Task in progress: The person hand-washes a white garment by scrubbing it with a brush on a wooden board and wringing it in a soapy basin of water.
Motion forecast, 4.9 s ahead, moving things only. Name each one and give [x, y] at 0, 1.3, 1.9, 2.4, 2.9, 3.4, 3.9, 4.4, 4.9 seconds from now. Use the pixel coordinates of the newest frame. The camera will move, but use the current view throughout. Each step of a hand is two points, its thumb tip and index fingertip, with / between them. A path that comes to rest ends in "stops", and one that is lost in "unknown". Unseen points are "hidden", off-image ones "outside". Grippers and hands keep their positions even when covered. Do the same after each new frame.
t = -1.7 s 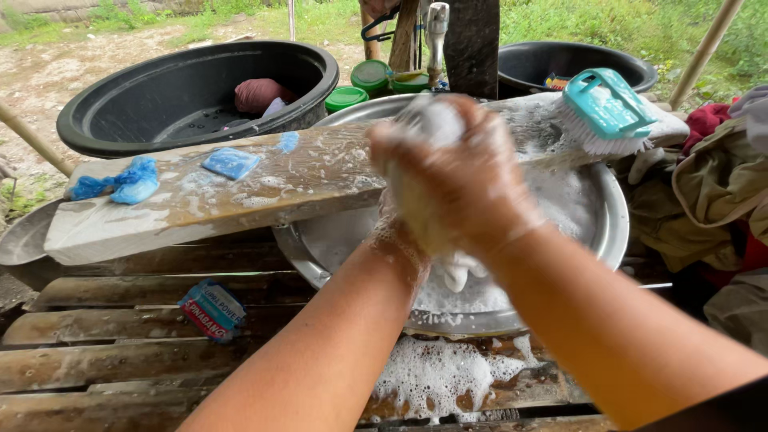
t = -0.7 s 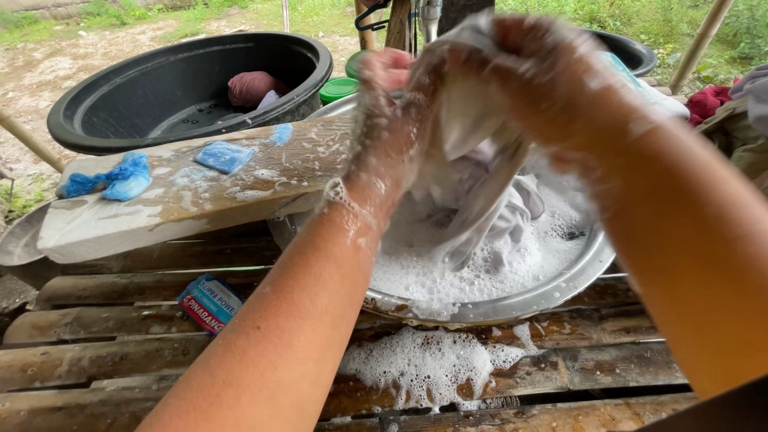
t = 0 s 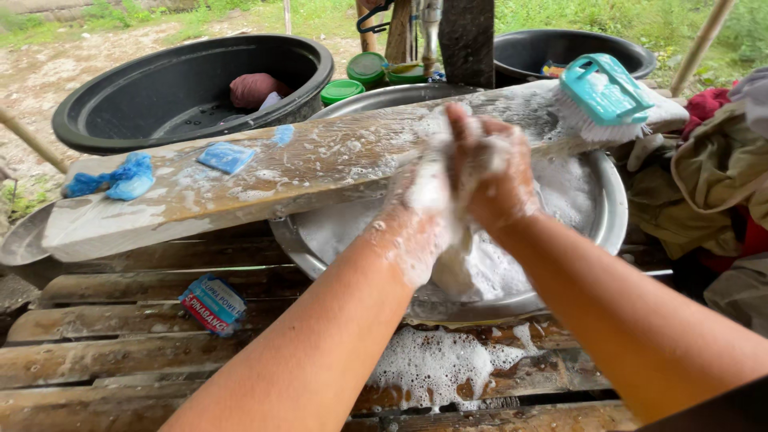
white garment: [458, 222] [457, 221] [506, 126] [459, 180] [463, 187] [500, 159] [480, 161] [454, 115] [435, 204]
left hand: [453, 170]/[448, 137] [478, 118]/[509, 137] [432, 140]/[442, 135] [448, 134]/[483, 155] [438, 99]/[454, 130] [516, 151]/[476, 108] [424, 107]/[418, 94] [339, 95]/[396, 132] [434, 133]/[464, 161]
right hand: [447, 113]/[437, 141] [473, 93]/[467, 149] [528, 16]/[513, 26] [436, 134]/[451, 123] [495, 120]/[497, 130] [476, 135]/[465, 125] [481, 164]/[469, 148] [537, 44]/[538, 30] [407, 163]/[411, 179]

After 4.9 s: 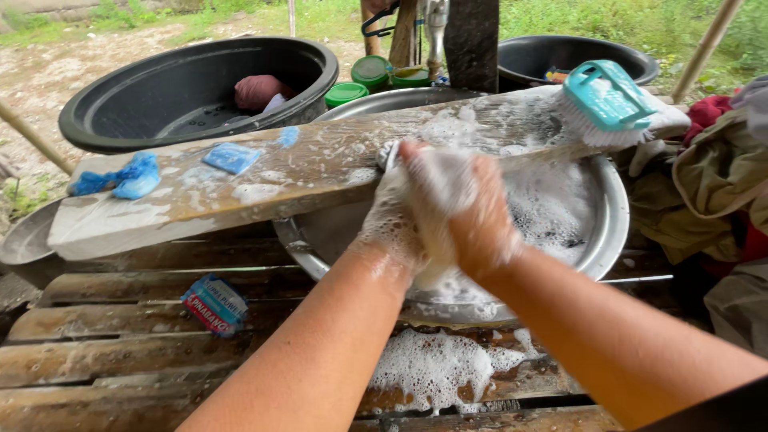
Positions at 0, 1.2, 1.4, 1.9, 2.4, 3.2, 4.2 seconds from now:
white garment: [438, 204] [457, 176] [443, 207] [422, 173] [433, 157] [396, 199] [413, 205]
teal scrub brush: [606, 103] [606, 103] [606, 103] [606, 103] [482, 103] [363, 104] [359, 136]
left hand: [437, 133]/[466, 161] [432, 105]/[473, 126] [431, 91]/[475, 123] [386, 76]/[431, 83] [310, 128]/[315, 149] [289, 137]/[295, 139] [293, 165]/[301, 156]
right hand: [410, 162]/[414, 178] [405, 150]/[405, 166] [433, 117]/[436, 132] [442, 171]/[441, 151] [572, 58]/[566, 64] [363, 117]/[382, 87] [380, 98]/[398, 114]

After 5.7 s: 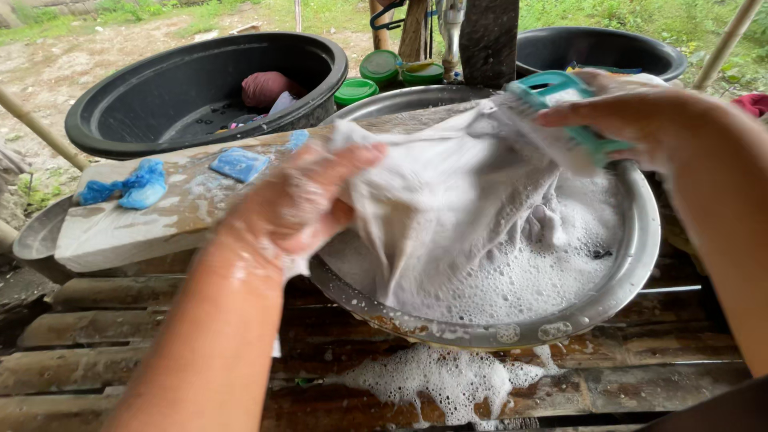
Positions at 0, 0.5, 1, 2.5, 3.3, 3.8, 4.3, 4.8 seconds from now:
white garment: [450, 198] [443, 204] [410, 200] [488, 154] [452, 143] [435, 152] [426, 153] [439, 150]
teal scrub brush: [564, 118] [547, 144] [388, 98] [377, 181] [580, 33] [538, 94] [512, 101] [593, 107]
left hand: [375, 156]/[378, 166] [396, 200]/[391, 181] [351, 142]/[346, 143] [318, 168]/[316, 163] [357, 114]/[357, 133] [321, 169]/[323, 161] [323, 164]/[324, 164] [380, 162]/[364, 155]
right hand: [550, 127]/[574, 80] [544, 146]/[566, 109] [407, 68]/[423, 77] [392, 162]/[399, 132] [585, 6]/[570, 32] [500, 66]/[509, 99] [494, 68]/[498, 101] [567, 109]/[605, 80]

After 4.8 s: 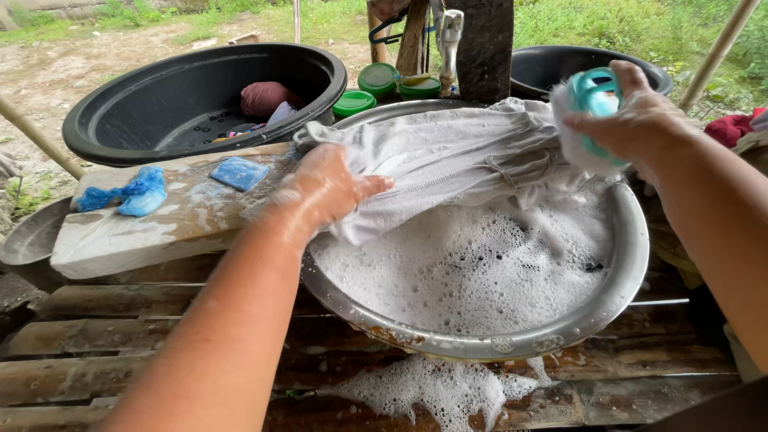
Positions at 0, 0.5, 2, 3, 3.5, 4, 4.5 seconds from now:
white garment: [438, 156] [453, 154] [458, 206] [435, 189] [434, 187] [461, 176] [490, 167]
teal scrub brush: [590, 116] [558, 134] [532, 137] [513, 120] [513, 120] [580, 114] [376, 193]
left hand: [379, 168]/[362, 160] [436, 189]/[423, 170] [399, 206]/[411, 187] [300, 169]/[301, 144] [304, 172]/[309, 148] [324, 159]/[331, 154] [335, 143]/[332, 140]
right hand: [564, 117]/[600, 89] [542, 134]/[567, 121] [528, 135]/[519, 138] [482, 149]/[488, 106] [502, 154]/[493, 96] [562, 142]/[576, 74] [423, 120]/[403, 153]

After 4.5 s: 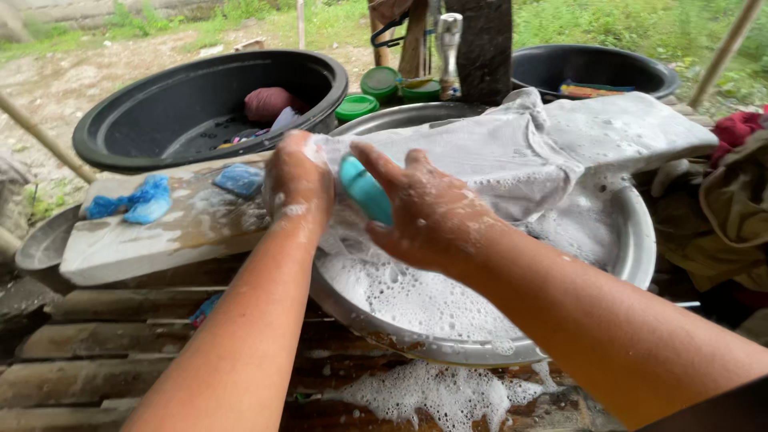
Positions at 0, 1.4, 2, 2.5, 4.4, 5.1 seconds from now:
white garment: [480, 162] [478, 148] [400, 154] [481, 147] [413, 198] [411, 187]
teal scrub brush: [362, 190] [380, 181] [575, 158] [374, 166] [421, 147] [467, 137]
left hand: [323, 140]/[320, 138] [319, 158]/[321, 150] [298, 56]/[338, 60] [318, 142]/[328, 135] [327, 168]/[330, 183] [291, 148]/[317, 144]
right hand: [407, 115]/[390, 150] [401, 205]/[408, 149] [553, 152]/[594, 134] [407, 170]/[401, 138] [459, 107]/[452, 138] [470, 178]/[458, 125]

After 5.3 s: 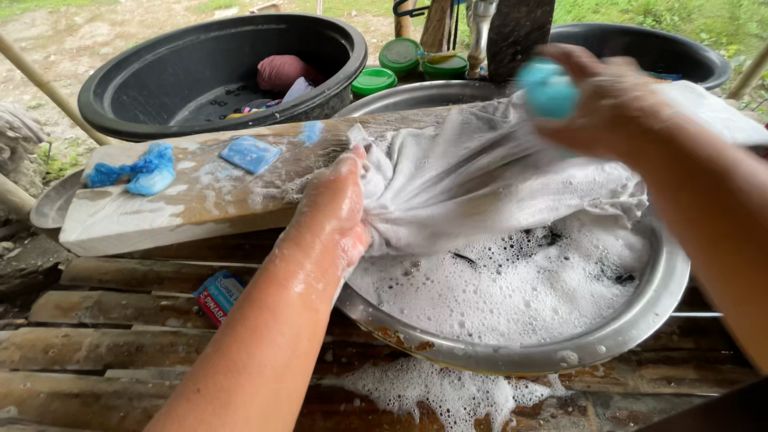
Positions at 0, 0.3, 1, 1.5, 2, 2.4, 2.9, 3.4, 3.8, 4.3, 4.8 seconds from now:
white garment: [480, 180] [459, 188] [500, 194] [450, 124] [484, 203] [546, 169] [494, 232] [489, 228] [508, 213] [515, 215] [606, 166]
teal scrub brush: [546, 92] [514, 116] [641, 97] [714, 90] [606, 98] [554, 101] [509, 104] [460, 134] [556, 100] [623, 105] [728, 149]
left hand: [351, 153]/[377, 159] [353, 151]/[364, 172] [388, 155]/[399, 169] outside [412, 151]/[408, 165] [328, 91]/[342, 108] [362, 134]/[361, 129] [365, 140]/[365, 141] [365, 145]/[365, 146] [413, 158]/[416, 160] [448, 173]/[453, 180]
right hand: [514, 126]/[529, 80] [491, 154]/[490, 92] [623, 128]/[659, 61] [508, 163]/[521, 154] [615, 74]/[607, 73] [639, 28]/[671, 5] [573, 93]/[593, 106] [488, 186]/[490, 119] [563, 167]/[581, 92] [595, 133]/[615, 64] outside

